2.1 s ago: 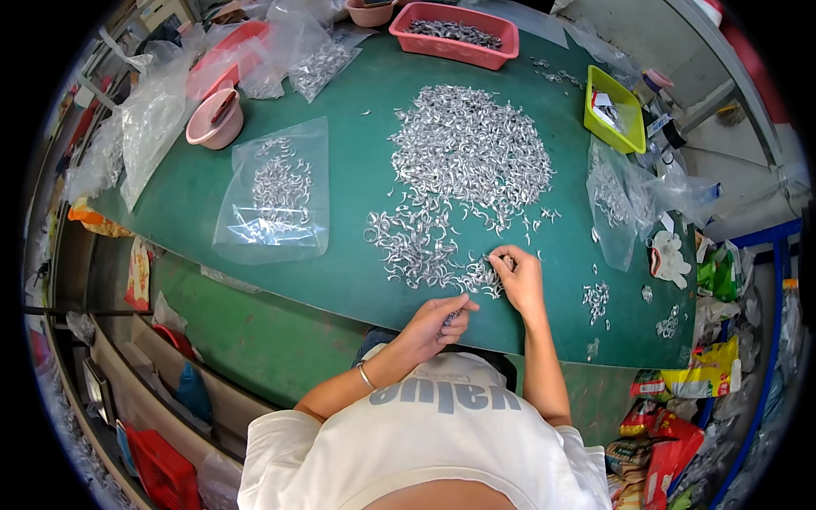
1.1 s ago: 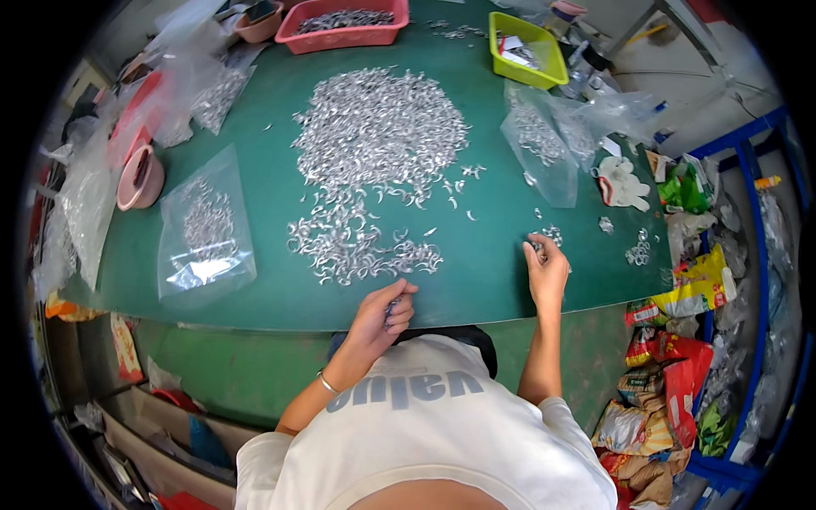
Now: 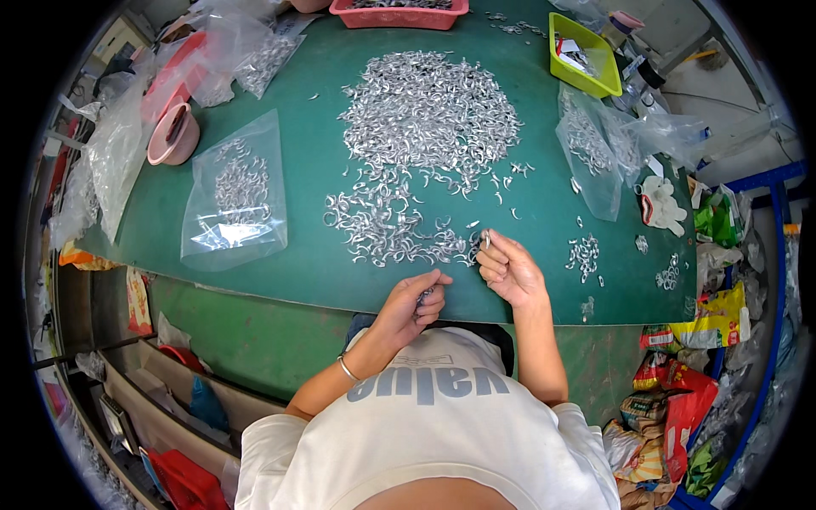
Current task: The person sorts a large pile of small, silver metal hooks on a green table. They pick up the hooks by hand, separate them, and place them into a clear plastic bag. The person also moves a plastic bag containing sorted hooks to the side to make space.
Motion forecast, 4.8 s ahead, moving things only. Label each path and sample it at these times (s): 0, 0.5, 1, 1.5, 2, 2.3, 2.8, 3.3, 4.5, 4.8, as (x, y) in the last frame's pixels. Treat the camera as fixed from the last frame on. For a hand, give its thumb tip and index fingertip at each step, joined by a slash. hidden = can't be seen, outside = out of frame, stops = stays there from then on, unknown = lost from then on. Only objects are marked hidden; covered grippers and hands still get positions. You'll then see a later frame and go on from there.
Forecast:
handful of silver metal hooks: (425, 295) (433, 301) (432, 289) (429, 284) (431, 279) (429, 279) (419, 288) (417, 287) (425, 290) (426, 290)
small bunch of silver metal hooks: (486, 240) (485, 229) (491, 252) (490, 250) (488, 268) (487, 278) (509, 256) hidden (507, 244) (499, 238)
left hand: (436, 272)/(449, 283) (439, 272)/(461, 280) (430, 261)/(459, 259) (424, 256)/(455, 251) (420, 251)/(455, 242) (422, 253)/(447, 245) (420, 259)/(435, 259) (423, 261)/(435, 261) (429, 265)/(446, 260) (427, 266)/(445, 262)
right hand: (494, 232)/(487, 238) (468, 225)/(475, 221) (464, 250)/(463, 248) (498, 236)/(486, 241) (452, 290)/(451, 279) (459, 280)/(457, 273) (483, 254)/(489, 252) (487, 257)/(495, 252) (495, 249)/(497, 239) (482, 240)/(485, 232)

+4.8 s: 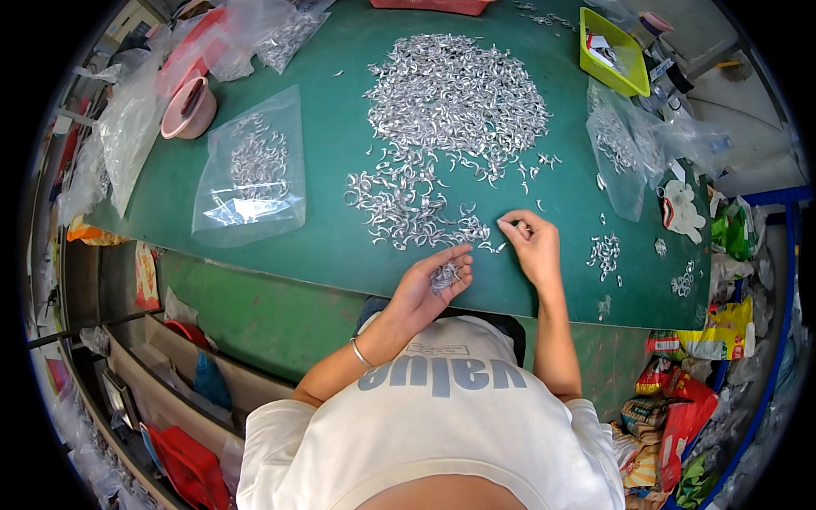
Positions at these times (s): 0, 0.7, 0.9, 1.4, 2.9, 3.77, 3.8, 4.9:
small bunch of silver metal hooks: (522, 228) (522, 236) (522, 239) (523, 245) (517, 234) hidden hidden (498, 231)
left hand: (448, 252)/(466, 249) (449, 253)/(466, 249) (449, 253)/(466, 249) (463, 260)/(479, 260) (455, 257)/(469, 257) stops
right hand: (504, 229)/(507, 222) (494, 247)/(502, 236) (504, 248)/(512, 240) (499, 247)/(508, 241) (530, 219)/(521, 219) (501, 221)/(495, 222) (491, 227)/(487, 228) (480, 226)/(489, 221)

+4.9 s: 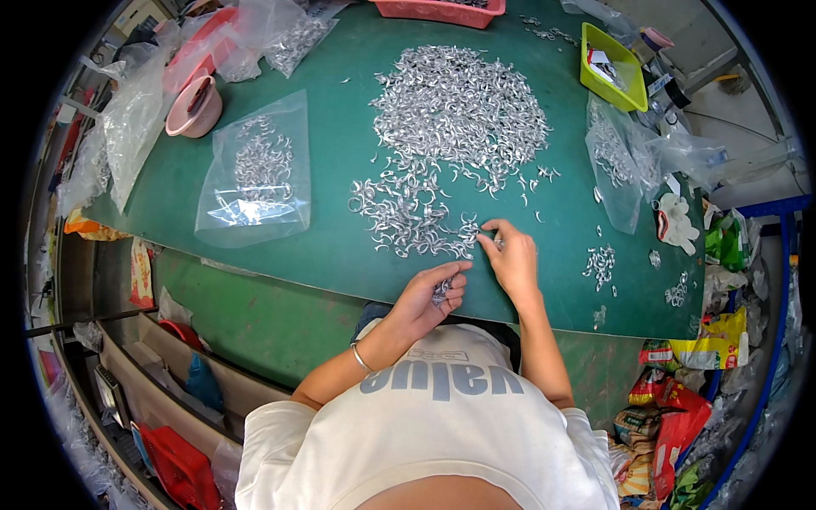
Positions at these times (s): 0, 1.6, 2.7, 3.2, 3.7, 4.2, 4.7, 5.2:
handful of silver metal hooks: (441, 291) (440, 292) (441, 292) (441, 292) (438, 289) (434, 288) (430, 287) (416, 290)
small bunch of silver metal hooks: (498, 241) (514, 231) (499, 237) (522, 247) (518, 252) (578, 222) hidden hidden
right hand: (481, 236)/(489, 231) (517, 214)/(513, 212) (488, 237)/(492, 231) (517, 222)/(507, 234) (514, 233)/(504, 233) (593, 211)/(575, 194) (604, 202)/(595, 183) (443, 273)/(440, 237)

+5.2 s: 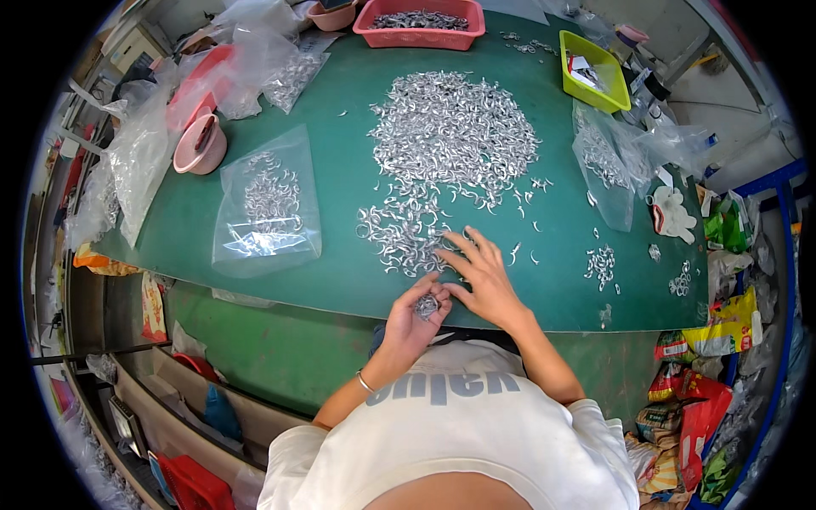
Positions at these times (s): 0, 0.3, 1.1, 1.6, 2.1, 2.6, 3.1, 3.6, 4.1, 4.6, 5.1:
handful of silver metal hooks: (426, 306) (398, 310) (395, 299) (373, 302) (352, 305) (361, 307) (365, 308) (366, 308) stops
small bunch of silver metal pieces: hidden hidden hidden hidden hidden hidden hidden hidden (461, 187) (441, 185) (450, 170)
left hand: (429, 281)/(436, 273) (404, 282)/(413, 279) (407, 273)/(420, 269) (421, 268)/(436, 269) (357, 285)/(363, 274) (362, 286)/(368, 276) (370, 288)/(373, 277) (371, 287)/(375, 276) (376, 286)/(377, 275) stops
right hand: (450, 289)/(445, 255) (458, 231)/(464, 201) (473, 272)/(469, 246) (440, 176)/(444, 168) (487, 140)/(493, 138) (493, 142)/(493, 140) (450, 188)/(458, 187) (456, 176)/(457, 184) (444, 195)/(445, 194) (430, 183)/(434, 180) (427, 183)/(429, 178)

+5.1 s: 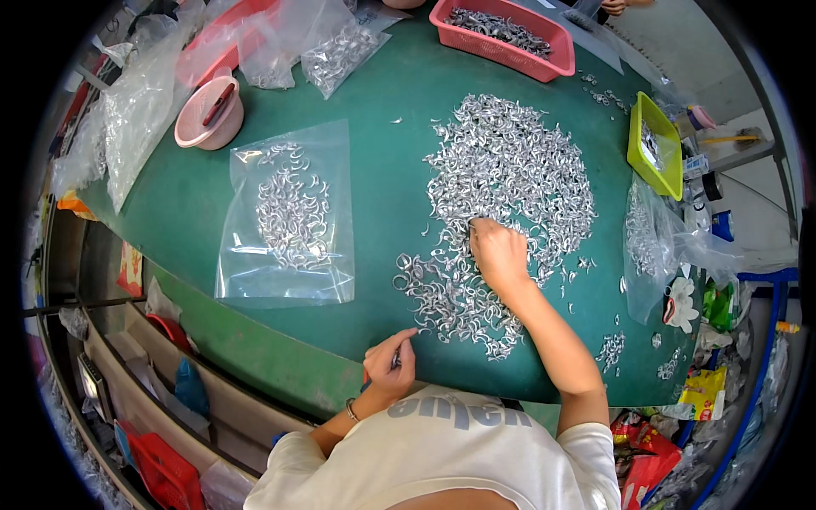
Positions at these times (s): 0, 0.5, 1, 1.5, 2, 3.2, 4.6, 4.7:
handful of silver metal hooks: (395, 361) (397, 360) (397, 361) (383, 355) (382, 348) stops
small bunch of silver metal pieces: (507, 230) (524, 219) hidden hidden hidden hidden (628, 301) (630, 310)
left hand: (405, 339)/(409, 329) (404, 336)/(412, 328) (405, 339)/(410, 331) (392, 333)/(399, 323) (393, 328)/(399, 318) stops
right hand: (475, 233)/(478, 227) (525, 189)/(511, 195) (466, 201)/(468, 193) (484, 264)/(481, 244) (599, 281)/(595, 277) (614, 286)/(622, 292) (636, 277)/(626, 285) (638, 280)/(628, 287)

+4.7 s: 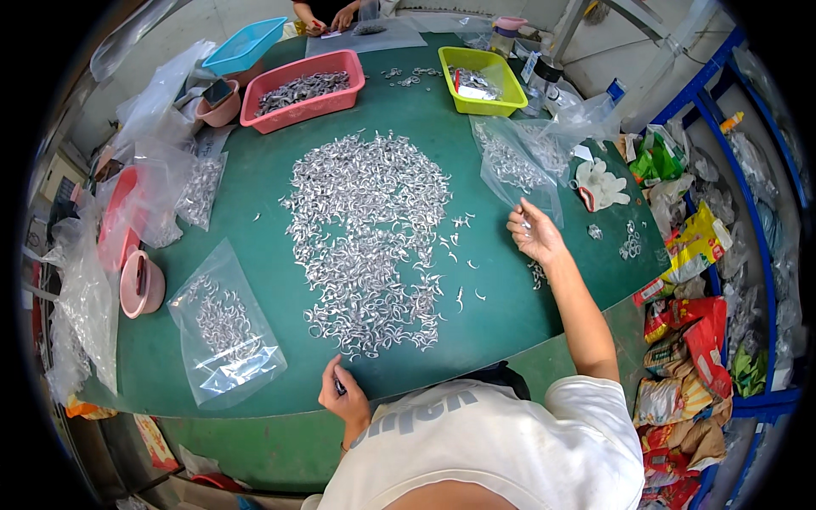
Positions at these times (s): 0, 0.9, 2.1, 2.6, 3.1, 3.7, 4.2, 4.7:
handful of silver metal hooks: (339, 386) (335, 388) (322, 382) (319, 380) (320, 379) (319, 379) (328, 376) (338, 380)
small bunch of silver metal pieces: (525, 227) (560, 200) (566, 208) stops
left hand: (336, 367)/(338, 357) (334, 366)/(334, 357) (319, 363)/(320, 354) (317, 361)/(315, 353) (317, 361)/(315, 353) (316, 363)/(313, 355) (321, 361)/(319, 353) (330, 362)/(326, 352)
right hand: (523, 198)/(519, 210) (557, 207)/(557, 198) (596, 242)/(601, 233) (601, 244)/(603, 240) (601, 226)/(601, 213) (594, 228)/(597, 222) (590, 226)/(600, 213) (431, 322)/(424, 312)

